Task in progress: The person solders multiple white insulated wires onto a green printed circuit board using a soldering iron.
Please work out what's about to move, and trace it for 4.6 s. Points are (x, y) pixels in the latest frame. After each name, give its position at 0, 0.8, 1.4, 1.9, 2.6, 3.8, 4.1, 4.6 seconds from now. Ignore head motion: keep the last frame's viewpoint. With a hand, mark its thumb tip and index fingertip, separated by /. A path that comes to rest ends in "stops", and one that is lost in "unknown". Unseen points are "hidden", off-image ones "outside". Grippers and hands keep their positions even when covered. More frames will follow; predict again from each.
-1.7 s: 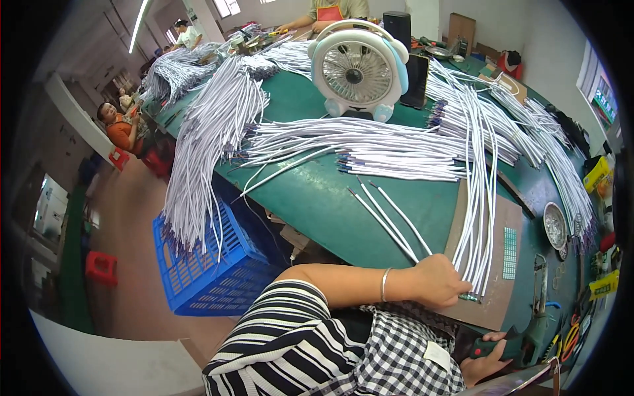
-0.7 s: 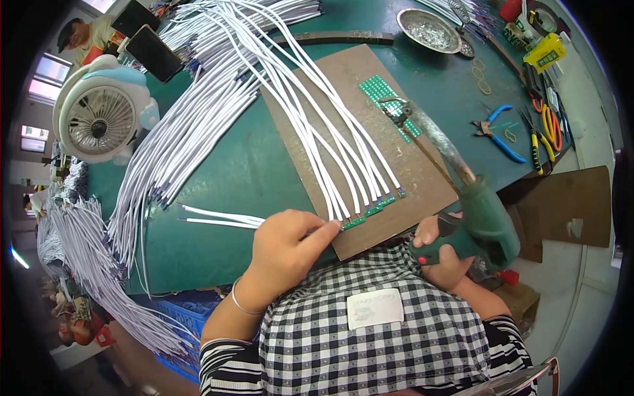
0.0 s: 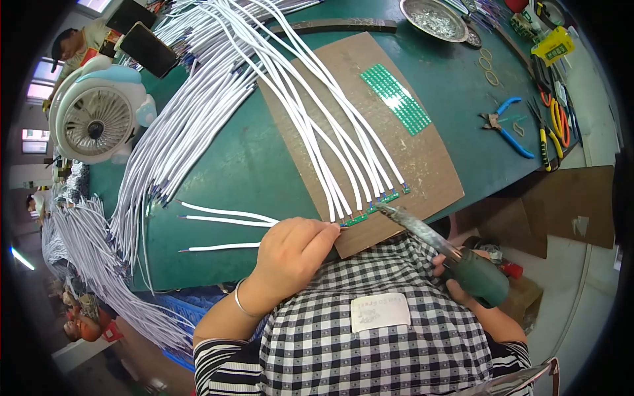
green-handled soldering iron: (460, 259) (461, 248) (453, 262) (442, 264) (436, 261) (449, 256) (449, 251) (459, 236)
short white wire: (253, 246) (236, 239) (259, 228) (261, 228) (261, 228) (262, 229) (263, 226) (261, 243)
left hand: (327, 240)/(333, 230) (318, 226)/(320, 220) (340, 229)/(338, 226) (340, 227)/(336, 221) (341, 227)/(337, 220) (340, 229)/(336, 222) (336, 229)/(338, 221) (336, 253)/(350, 236)
right hand: (442, 283)/(439, 265) (441, 271)/(437, 256) (438, 280)/(437, 265) (426, 278)/(433, 257) (423, 277)/(431, 255) (432, 271)/(434, 247) (434, 262)/(434, 247) (445, 258)/(436, 236)

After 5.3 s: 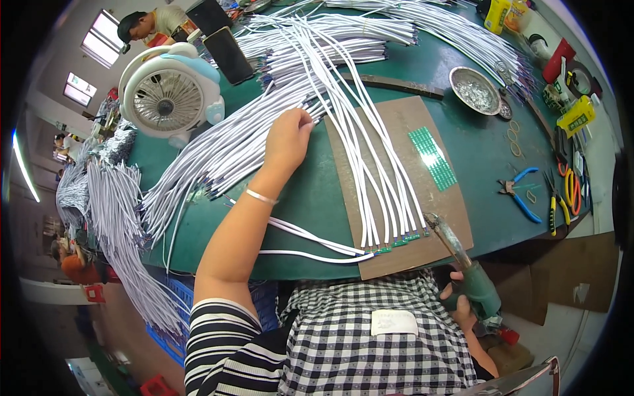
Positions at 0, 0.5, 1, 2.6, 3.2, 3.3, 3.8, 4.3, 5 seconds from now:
green-handled soldering iron: (474, 274) (469, 289) (448, 308) (441, 306) (435, 308) (435, 308) (438, 306) (436, 305) (449, 306)
short white wire: (266, 153) (304, 231) (307, 241) (308, 267) stops
left hand: (313, 130)/(310, 125) (369, 254)/(380, 245) (369, 258)/(377, 253) (369, 261)/(377, 255) (374, 261)/(375, 255) (375, 261)/(376, 255) (370, 261)/(377, 254) (376, 261)/(376, 255) (376, 262)/(377, 255)
right hand: (460, 296)/(455, 271) (452, 308)/(449, 283) (434, 319)/(440, 304) (424, 321)/(435, 303) (424, 316)/(436, 300) (424, 315)/(436, 300) (428, 313)/(442, 297) (425, 312)/(440, 297) (430, 315)/(437, 302)

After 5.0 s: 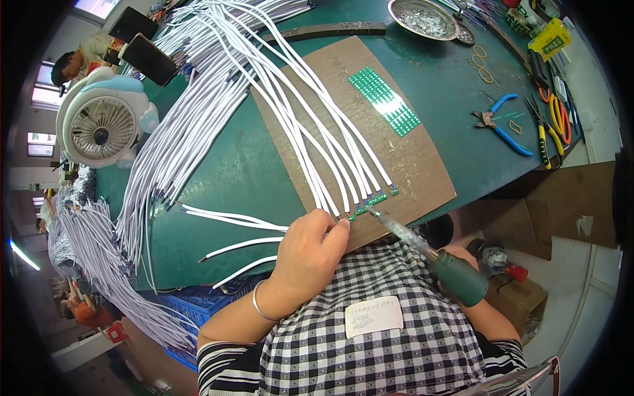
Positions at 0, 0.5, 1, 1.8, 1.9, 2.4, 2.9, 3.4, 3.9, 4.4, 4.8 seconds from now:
green-handled soldering iron: (443, 264) (458, 241) (455, 238) (457, 250) (457, 252) (450, 265) (438, 265) (434, 266) (435, 266) (448, 259) (452, 251)
short white wire: (269, 258) (252, 262) (260, 258) stops
short white wire: hidden hidden (201, 157) (243, 224) (245, 228) (258, 230) (262, 226) (261, 224) (261, 224) (261, 225) (236, 219)
long white wire with small green board: (323, 134) (323, 134) (323, 134) (323, 134) (323, 134) (323, 134) (323, 134) (323, 134) (323, 134) (323, 134) (296, 133)
long white wire with small green board: hidden hidden hidden hidden hidden hidden hidden hidden hidden (327, 141) (307, 124)
left hand: (343, 235)/(342, 229) (335, 235)/(341, 222) (242, 105)/(239, 104) (316, 219)/(336, 204) (327, 224)/(340, 211) (335, 231)/(343, 221) (341, 231)/(351, 221) (344, 234)/(351, 219) (341, 230)/(351, 220) (341, 228)/(350, 220) (309, 226)/(317, 221)
right hand: (424, 278)/(428, 263) (439, 248)/(438, 243) (441, 254)/(435, 246) (440, 266)/(437, 258) (440, 268)/(438, 261) (435, 282)/(439, 267) (423, 276)/(436, 257) (422, 276)/(432, 256) (425, 277)/(433, 261) (431, 271)/(440, 251) (434, 264)/(435, 249)

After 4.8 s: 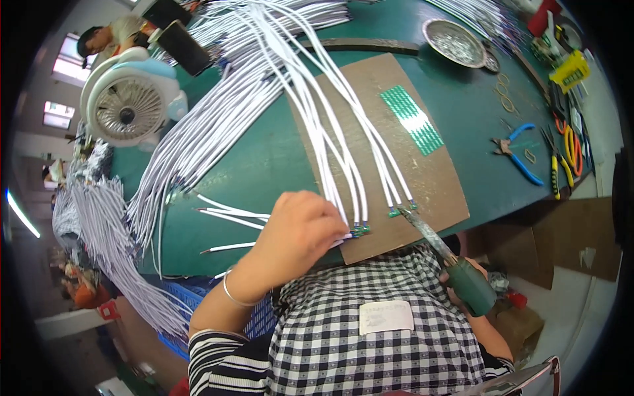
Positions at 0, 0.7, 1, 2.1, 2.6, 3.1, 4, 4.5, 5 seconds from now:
green-handled soldering iron: (460, 270) (467, 258) (471, 254) (455, 276) (445, 281) (441, 280) (438, 280) (436, 281) (443, 281)
short white wire: (260, 216) (273, 219) stops
short white wire: hidden (213, 163) (217, 174) (263, 226) stops
left hand: (329, 231)/(338, 226) (259, 129)/(254, 126) (267, 138)/(264, 131) (338, 241)/(351, 233) (344, 248)/(355, 233) (347, 247)/(359, 231) (352, 244)/(358, 234) stops
right hand: (441, 281)/(444, 267) (453, 266)/(446, 267) (456, 273)/(444, 261) (434, 284)/(438, 276) (427, 294)/(436, 277) (425, 297)/(433, 276) (422, 294)/(435, 274) (424, 292)/(435, 276) (427, 291)/(439, 274)

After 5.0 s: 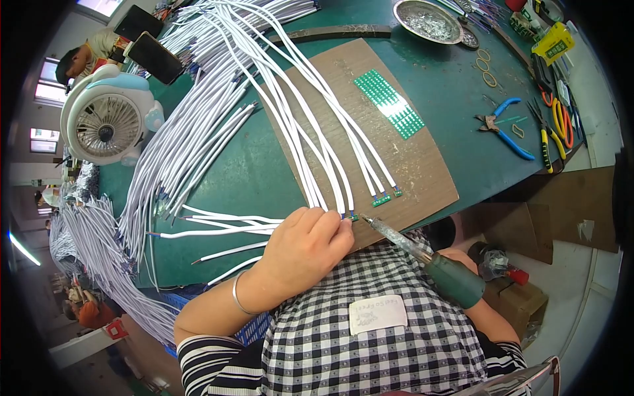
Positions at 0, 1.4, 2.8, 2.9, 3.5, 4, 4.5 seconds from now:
green-handled soldering iron: (438, 266) (462, 241) (466, 254) (468, 254) (451, 267) (443, 264) (453, 265)
short white wire: hidden (249, 186) (274, 176) (273, 173) (264, 196) (265, 199) (270, 193)
short white wire: hidden hidden (271, 178) (270, 176) (265, 203) stops
left hand: (336, 240)/(342, 230) (321, 194)/(349, 178) (344, 207)/(353, 203) (345, 204)/(353, 200) (343, 230)/(361, 220) (345, 230)/(359, 220) (340, 228)/(352, 212)
right hand: (423, 278)/(433, 259) (447, 263)/(450, 239) (451, 274)/(445, 258) (451, 279)/(446, 256) (435, 288)/(441, 263) (429, 278)/(435, 261) (435, 282)/(440, 267)

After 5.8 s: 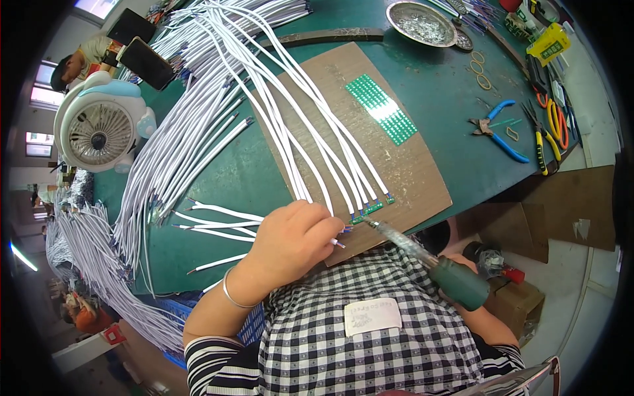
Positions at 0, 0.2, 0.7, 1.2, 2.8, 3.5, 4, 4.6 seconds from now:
green-handled soldering iron: (445, 270) (453, 261) (455, 259) (460, 258) (451, 262) (437, 266) (432, 267) (436, 271)
short white wire: (256, 218) (244, 202) (266, 200) stops
short white wire: (250, 225) (236, 211) (236, 220) (221, 224) (253, 246) (262, 245) (262, 246) hidden
left hand: (325, 241)/(336, 225) (317, 213)/(324, 200) (313, 240)/(318, 233) (288, 229)/(290, 223) (337, 247)/(340, 234) (343, 236)/(343, 230) (343, 237)/(344, 231) unknown
right hand: (425, 288)/(434, 265) (434, 282)/(437, 263) (433, 277)/(437, 266) (446, 277)/(443, 256) (434, 272)/(438, 261) (424, 284)/(429, 265) (420, 287)/(428, 266) (423, 283)/(432, 265)

